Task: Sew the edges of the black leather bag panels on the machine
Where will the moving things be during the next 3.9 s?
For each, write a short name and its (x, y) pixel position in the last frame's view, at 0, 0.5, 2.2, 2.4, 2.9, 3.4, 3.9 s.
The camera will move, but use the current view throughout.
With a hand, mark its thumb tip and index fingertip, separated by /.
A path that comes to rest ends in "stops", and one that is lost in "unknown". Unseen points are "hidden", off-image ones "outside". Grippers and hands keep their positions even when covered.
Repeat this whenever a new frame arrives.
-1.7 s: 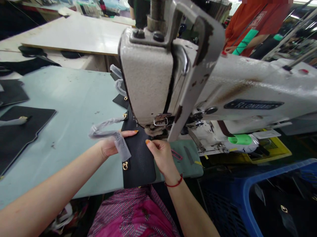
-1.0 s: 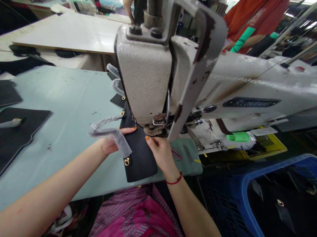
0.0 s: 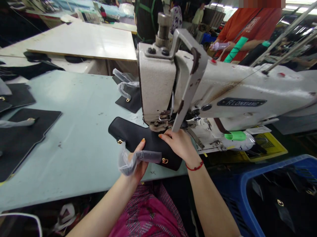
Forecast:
black leather bag panel with wrapped handle: (145, 143) (145, 142) (136, 135) (140, 138) stops
left hand: (146, 141)/(147, 134) (148, 140)/(147, 134) (125, 122)/(133, 123) (107, 159)/(130, 147) (148, 148)/(151, 145) (148, 152)/(146, 162) (149, 153)/(149, 161)
right hand: (161, 135)/(164, 140) (161, 135)/(163, 140) (155, 148)/(153, 156) (156, 149)/(154, 157) (155, 158)/(148, 154) (156, 152)/(154, 162) (157, 151)/(157, 162)

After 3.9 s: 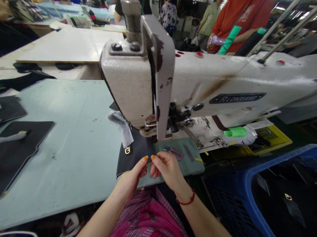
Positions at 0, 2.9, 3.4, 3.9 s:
black leather bag panel with wrapped handle: (135, 142) (118, 155) (118, 153) (115, 159)
left hand: (146, 158)/(147, 167) (154, 157)/(153, 150) (123, 158)/(123, 135) (135, 164)/(136, 137)
right hand: (152, 156)/(153, 168) (161, 148)/(156, 151) (143, 149)/(150, 160) (149, 149)/(159, 159)

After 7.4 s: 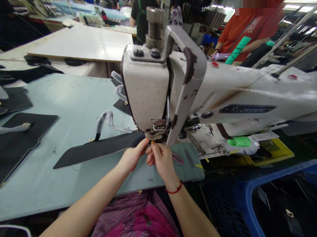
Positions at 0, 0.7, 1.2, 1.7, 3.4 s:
black leather bag panel with wrapped handle: (105, 147) (102, 145) (102, 146) (105, 155) (126, 194)
right hand: (153, 142)/(148, 153) (146, 165)/(142, 177) (146, 166)/(142, 177) (146, 167)/(142, 178) (145, 146)/(147, 158)

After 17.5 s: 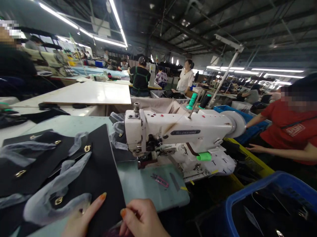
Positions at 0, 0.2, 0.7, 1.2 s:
black leather bag panel with wrapped handle: (94, 184) (103, 171) (105, 171) (118, 155)
right hand: (123, 207)/(124, 225) (132, 204)/(131, 215) (132, 189)/(124, 205) (133, 177)/(130, 189)

